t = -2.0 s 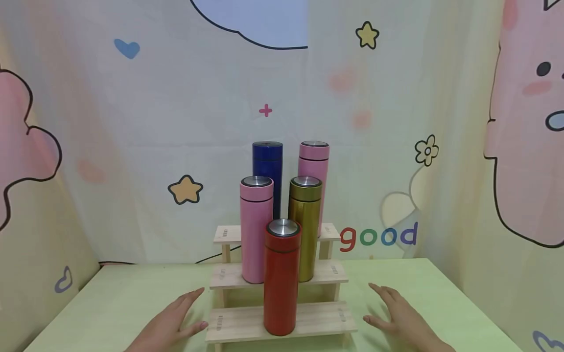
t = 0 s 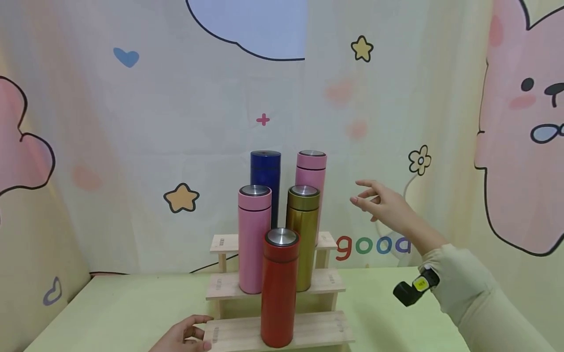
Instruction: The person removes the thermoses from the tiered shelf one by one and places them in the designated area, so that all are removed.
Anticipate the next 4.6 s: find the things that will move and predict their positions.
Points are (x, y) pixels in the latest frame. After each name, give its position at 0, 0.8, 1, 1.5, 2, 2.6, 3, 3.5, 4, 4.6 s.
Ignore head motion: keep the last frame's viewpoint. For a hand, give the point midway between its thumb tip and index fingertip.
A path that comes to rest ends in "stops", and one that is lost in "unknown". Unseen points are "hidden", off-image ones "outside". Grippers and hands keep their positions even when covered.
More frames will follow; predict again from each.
pink thermos: (312, 177) (312, 177) (312, 177) (309, 180) (313, 181) (333, 192) (349, 193) (372, 211) (387, 237) (393, 261)
right hand: (351, 190) (326, 156) (321, 157) (314, 163) (317, 163) (336, 156) (353, 156) (375, 176) (388, 203) (393, 227)

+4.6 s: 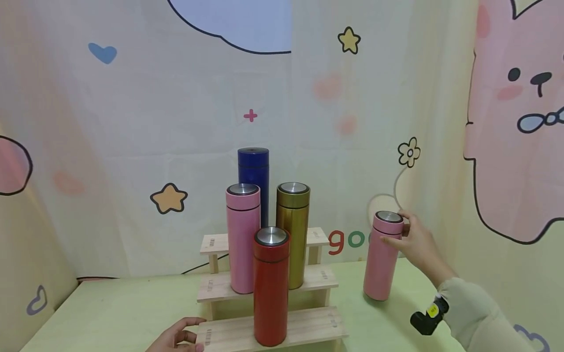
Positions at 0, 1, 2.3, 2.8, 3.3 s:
pink thermos: (383, 256) (386, 264) (377, 271) stops
right hand: (384, 221) (389, 228) (361, 154) (325, 145) unknown

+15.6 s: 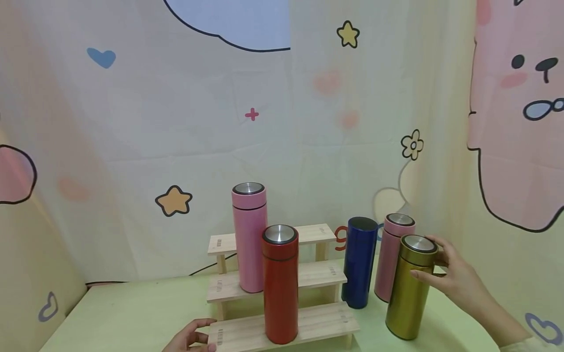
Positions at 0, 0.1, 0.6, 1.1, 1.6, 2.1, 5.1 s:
pink thermos: (250, 238) (250, 238) (250, 238) (250, 238) (250, 238) (250, 238) (332, 209)
right hand: (412, 248) (411, 248) (414, 229) (395, 185) (346, 168) (300, 172) (332, 168)

